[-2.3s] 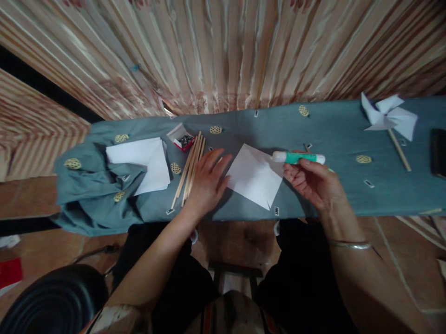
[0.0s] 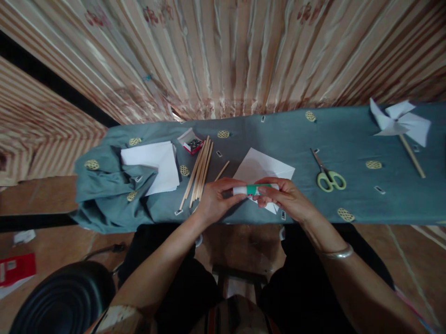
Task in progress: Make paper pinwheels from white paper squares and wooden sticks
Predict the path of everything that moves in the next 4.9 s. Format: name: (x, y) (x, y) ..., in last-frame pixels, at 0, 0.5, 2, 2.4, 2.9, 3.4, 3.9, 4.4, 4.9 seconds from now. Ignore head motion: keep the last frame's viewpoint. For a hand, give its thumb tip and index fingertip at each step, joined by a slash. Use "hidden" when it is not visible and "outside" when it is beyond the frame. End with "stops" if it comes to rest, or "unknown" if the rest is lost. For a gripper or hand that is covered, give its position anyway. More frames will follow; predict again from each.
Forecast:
green and white glue stick: (255, 189) (219, 157) stops
left hand: (248, 196)/(248, 187) (215, 164)/(213, 158) (261, 203)/(264, 199) (259, 202)/(265, 199) (260, 200)/(263, 198) stops
right hand: (257, 189)/(253, 192) (267, 179)/(259, 169) (271, 197)/(270, 197) (268, 191)/(269, 191) (268, 191)/(268, 192) (268, 190)/(268, 192) (271, 190)/(259, 179) (269, 194)/(255, 180) (283, 182)/(271, 166)

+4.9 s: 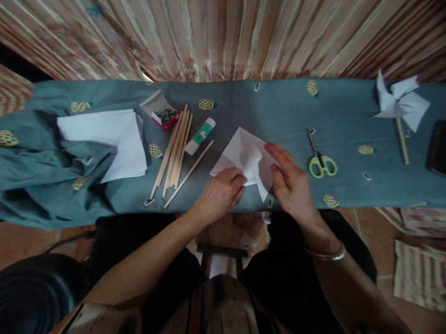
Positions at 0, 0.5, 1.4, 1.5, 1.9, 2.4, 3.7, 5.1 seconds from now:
left hand: (243, 187)/(245, 186) (227, 174)/(233, 173) (242, 198)/(241, 196) (241, 195)/(241, 194) (241, 194)/(245, 187) (237, 190)/(242, 191) (237, 189)/(242, 191) (239, 194)/(238, 192)
right hand: (272, 168)/(260, 148) (274, 165)/(275, 154) (268, 185)/(254, 178) (267, 188)/(254, 180) (252, 181)/(250, 182) (247, 176)/(245, 177) (249, 180)/(234, 173) (268, 155)/(264, 137)

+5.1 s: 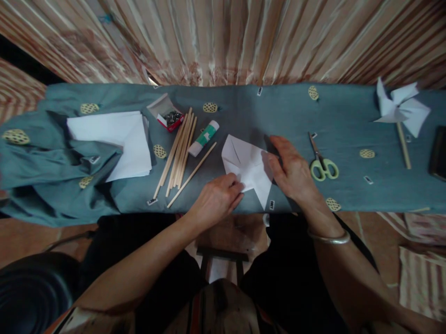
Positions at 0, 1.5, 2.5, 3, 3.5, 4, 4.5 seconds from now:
white paper square with diagonal cuts (pinwheel head): (249, 167) (243, 162) (257, 173) (255, 172) stops
left hand: (241, 195)/(240, 193) (252, 188)/(246, 188) (244, 199)/(249, 197) (244, 201)/(253, 190) (243, 198)/(250, 192) stops
right hand: (270, 157)/(266, 139) (281, 168)/(272, 161) (268, 199)/(262, 190) (257, 181)/(256, 182) (254, 179)/(254, 180) (254, 179)/(253, 178) (254, 180)/(251, 177)

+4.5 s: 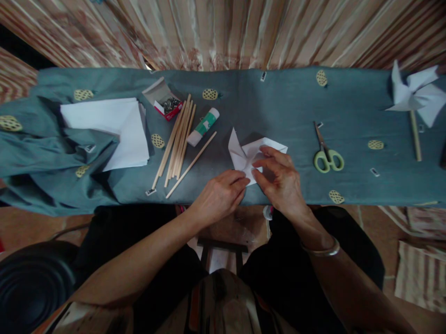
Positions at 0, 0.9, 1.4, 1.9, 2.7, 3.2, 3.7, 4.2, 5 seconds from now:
white paper square with diagonal cuts (pinwheel head): (254, 161) (254, 162) (253, 160) (255, 162) (250, 162) (259, 167) (267, 160) (266, 156) (264, 156)
left hand: (244, 189)/(249, 184) (244, 189)/(249, 186) (244, 188)/(246, 187) (243, 188)/(246, 186) (232, 173)/(244, 165) (261, 196)/(259, 194) (257, 186)/(255, 186) (259, 185)/(263, 177) (259, 184)/(265, 181)
right hand: (255, 170)/(251, 168) (257, 178)/(243, 160) (257, 179)/(247, 158) (278, 153)/(278, 132) (276, 165)/(277, 152) (287, 178)/(290, 170) (296, 184)/(278, 177) (276, 174)/(271, 171) (268, 167)/(267, 164)

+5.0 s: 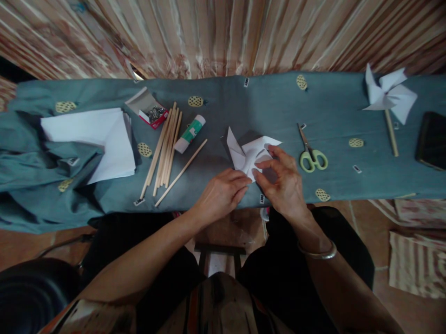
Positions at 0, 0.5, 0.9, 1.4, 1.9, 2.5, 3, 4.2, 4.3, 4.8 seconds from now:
left hand: (248, 188)/(253, 184) (248, 187)/(253, 184) (247, 186)/(253, 184) (247, 186)/(252, 185) (245, 186)/(252, 185) (245, 185)/(252, 185) (245, 184)/(251, 178) (222, 166)/(229, 161) (222, 166)/(228, 160) (240, 183)/(241, 170)
right hand: (255, 171)/(254, 167) (257, 173)/(253, 171) (256, 174)/(253, 172) (257, 172)/(253, 170) (259, 175)/(246, 162) (257, 176)/(243, 164) (258, 175)/(244, 164) (258, 174)/(242, 164) (261, 173)/(245, 162) (266, 170)/(254, 158)

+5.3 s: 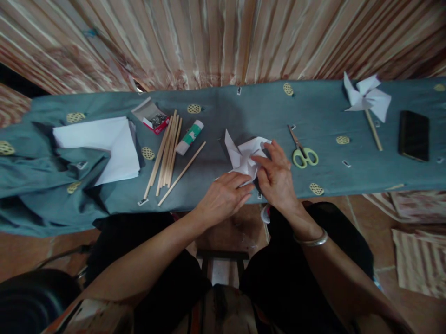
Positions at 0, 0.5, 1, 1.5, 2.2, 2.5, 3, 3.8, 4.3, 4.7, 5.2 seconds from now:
white paper square with diagonal cuts (pinwheel head): (247, 160) (247, 159) (247, 158) (247, 158) (246, 159) (247, 159) (245, 159) (236, 157) stops
left hand: (250, 195)/(252, 189) (247, 186)/(254, 180) (245, 183)/(250, 179) (244, 183)/(249, 179) (244, 181)/(250, 178) (240, 171)/(246, 168) (222, 156)/(230, 154) (243, 162)/(237, 156) (240, 160)/(233, 155) (240, 163)/(235, 158) (236, 160)/(231, 152)
right hand: (261, 169)/(250, 159) (253, 168)/(251, 167) (253, 167)/(252, 168) (256, 169)/(247, 164) (254, 176)/(242, 161) (248, 176)/(244, 163) (255, 169)/(244, 163) (244, 184)/(235, 157) (244, 185)/(234, 158) (246, 185)/(234, 160) (257, 166)/(264, 138)

